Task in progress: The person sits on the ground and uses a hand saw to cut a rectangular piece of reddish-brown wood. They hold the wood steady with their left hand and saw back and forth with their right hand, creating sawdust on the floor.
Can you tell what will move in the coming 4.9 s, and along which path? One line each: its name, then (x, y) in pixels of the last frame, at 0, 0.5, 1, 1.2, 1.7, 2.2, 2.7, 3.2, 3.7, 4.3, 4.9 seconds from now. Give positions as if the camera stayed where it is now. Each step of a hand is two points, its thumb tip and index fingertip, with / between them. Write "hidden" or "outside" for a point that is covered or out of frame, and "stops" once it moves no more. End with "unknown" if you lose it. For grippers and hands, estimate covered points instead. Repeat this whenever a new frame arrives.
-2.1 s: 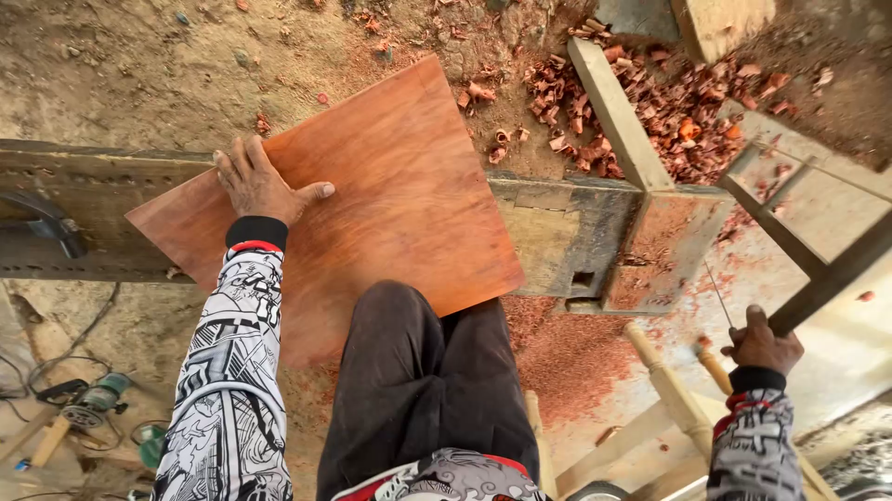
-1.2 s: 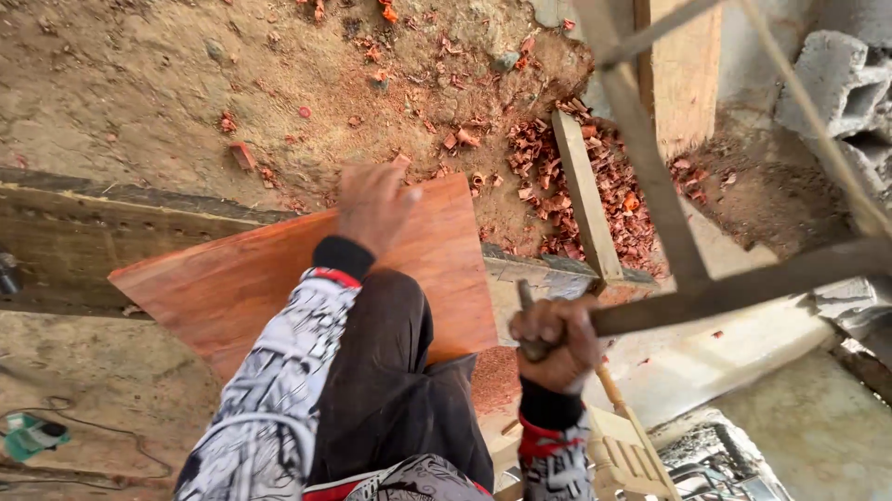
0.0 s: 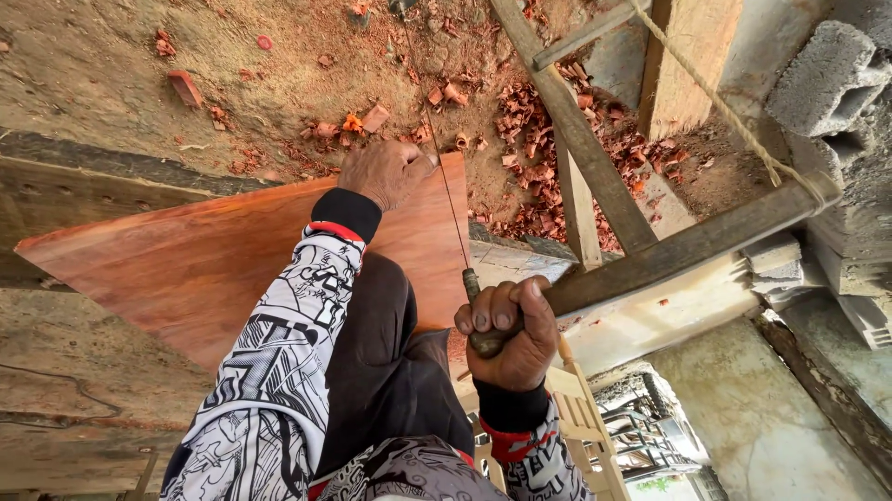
wooden frame bow saw: (574, 125) (594, 174) (608, 193) (619, 192) (574, 128) (572, 136) (595, 194) (601, 207) (611, 230) (592, 155) (561, 110)
left hand: (433, 159)/(415, 175) (430, 162)/(412, 177) (431, 164)/(413, 177) (431, 163)/(415, 173) (431, 160)/(409, 180) (431, 158)/(411, 174) (429, 165)/(406, 185) (431, 162)/(411, 177) (433, 162)/(410, 177) (430, 155)/(408, 172) (415, 160)/(397, 170)
right hand: (534, 285)/(522, 306) (591, 394)/(565, 410) (623, 459)/(595, 469) (634, 442)/(596, 454) (547, 292)/(526, 310) (548, 309)/(525, 325) (580, 418)/(548, 420) (591, 438)/(558, 439) (593, 468)/(560, 469) (561, 342)/(530, 367) (498, 254)/(501, 275)

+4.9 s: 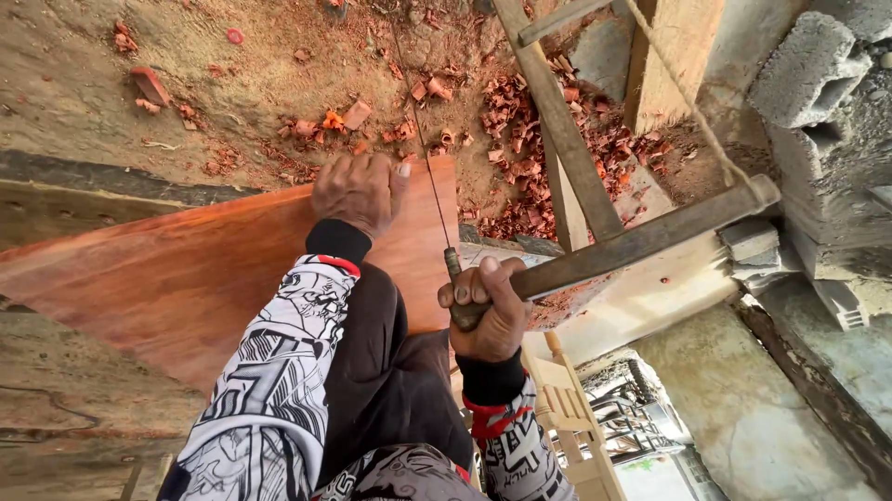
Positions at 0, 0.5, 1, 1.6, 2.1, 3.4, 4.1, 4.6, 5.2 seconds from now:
wooden frame bow saw: (557, 114) (587, 209) (598, 226) (570, 163) (566, 159) (583, 208) (581, 192) (616, 238) (555, 135)
right hand: (494, 265)/(498, 286) (517, 424)/(531, 430) (541, 459)/(554, 462) (496, 336)/(510, 347) (492, 323)/(502, 337) (522, 420)/(531, 434) (512, 380)/(525, 398) outside (472, 253)/(484, 264)

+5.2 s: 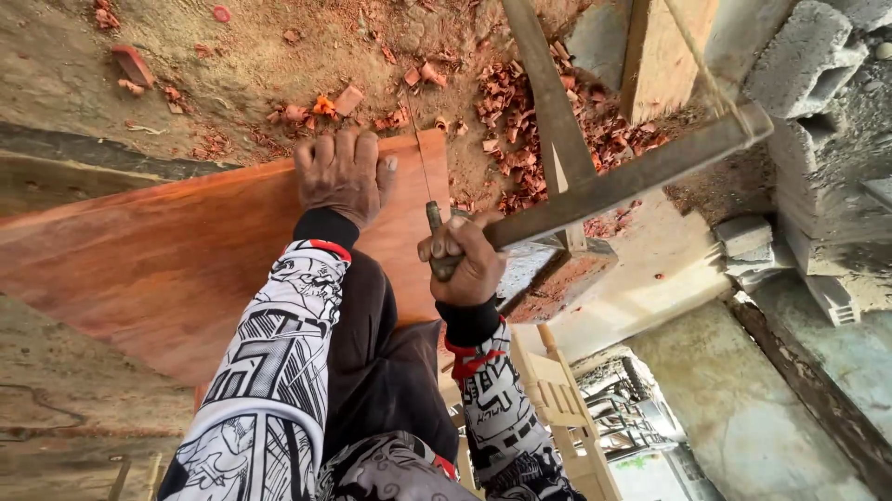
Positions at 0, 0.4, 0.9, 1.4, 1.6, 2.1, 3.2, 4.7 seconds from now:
wooden frame bow saw: (551, 104) (588, 225) (567, 133) (558, 138) (568, 158) (553, 126) (581, 195) (585, 179)
right hand: (464, 230)/(476, 242) (521, 468)/(531, 470) (485, 293)/(494, 309) (480, 295)/(489, 310) (491, 332)/(498, 349) (474, 271)/(485, 286) (485, 306)/(497, 319) (533, 445)/(550, 453)

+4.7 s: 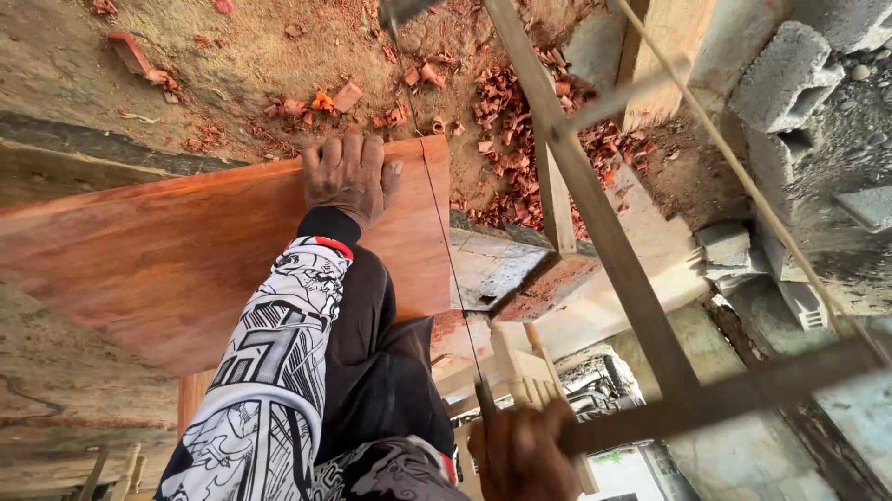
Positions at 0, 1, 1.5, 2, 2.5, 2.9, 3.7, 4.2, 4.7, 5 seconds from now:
reddish-brown wooden board: (251, 255) (238, 244) (243, 252) (244, 250) (248, 245) (244, 256) (237, 258) (241, 266) (271, 269) (261, 286)
wooden frame bow saw: (585, 188) (615, 196) (597, 173) (585, 148) (575, 126) (560, 106) (545, 104) (570, 247) (597, 401) (562, 360)
left hand: (395, 158)/(372, 138) (396, 200)/(372, 140) (394, 198)/(370, 137) (393, 194)/(375, 144) (399, 207)/(376, 153) (398, 195)/(375, 140) (399, 183)/(375, 128) (368, 196)/(327, 118) (315, 235)/(253, 170) (181, 249)/(73, 259)
right hand: (530, 433)/(545, 441) (585, 487)/(599, 497) (544, 404)/(559, 427) (528, 351)/(537, 384) (512, 295)/(519, 327) (494, 263)/(508, 280) (519, 274)/(520, 299) unknown

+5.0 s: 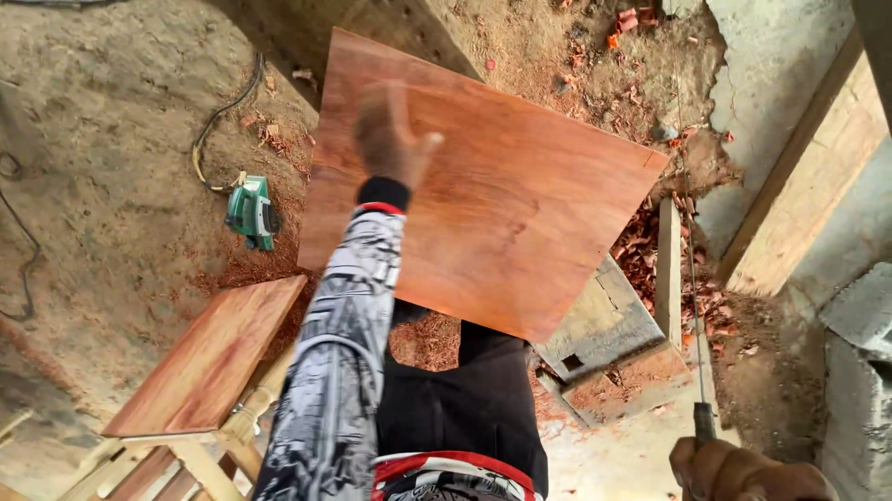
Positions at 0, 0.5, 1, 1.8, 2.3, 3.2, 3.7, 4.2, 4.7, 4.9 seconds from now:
reddish-brown wooden board: (463, 192) (467, 190) (485, 198) (529, 241) (484, 211) (556, 236) (561, 218) (591, 223) (608, 234) (603, 231)
wooden frame bow saw: (836, 237) (805, 272) outside outside (804, 475) outside outside outside (821, 71) (768, 58)
left hand: (434, 134)/(396, 82) (367, 191)/(309, 160) (400, 192)/(337, 144) (435, 264)/(377, 240) (397, 273)/(348, 265) (458, 207)/(417, 164) (507, 121)/(467, 58) (525, 147)/(534, 77) (529, 159)/(537, 89) (524, 154)/(533, 88)
right hand: (773, 489)/outside outside outside outside outside outside outside (736, 446)/(731, 451) (708, 221)/(707, 232) (656, 174)/(653, 192)

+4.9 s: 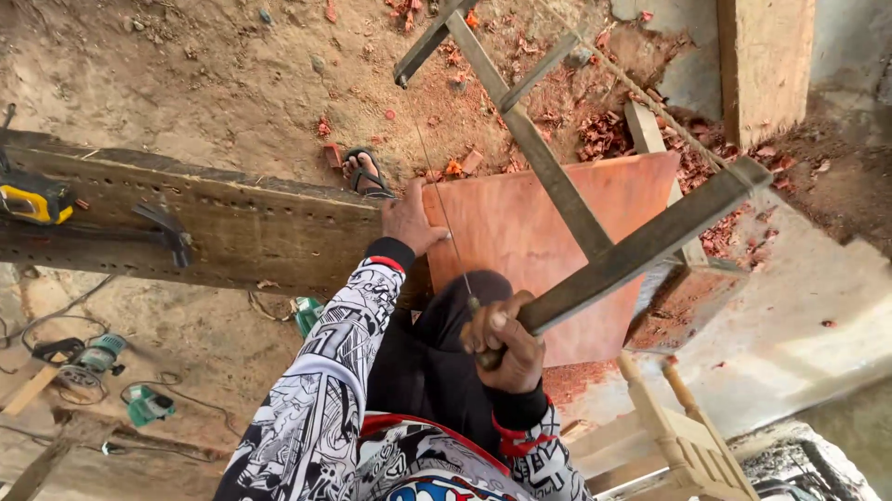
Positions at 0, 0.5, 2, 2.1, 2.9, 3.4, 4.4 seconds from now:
reddish-brown wooden board: (546, 253) (533, 247) (527, 235) stops
wooden frame bow saw: (537, 150) (515, 155) (523, 168) (516, 160) (504, 141) (505, 128) (507, 141)
left hand: (446, 235)/(417, 181) (429, 188)/(431, 192) stops
right hand: (500, 316)/(509, 321) (468, 302)/(476, 311) (530, 374)/(482, 381) (533, 357)/(482, 365) (518, 297)/(473, 307) (499, 256)/(468, 267) (491, 247)/(463, 256)

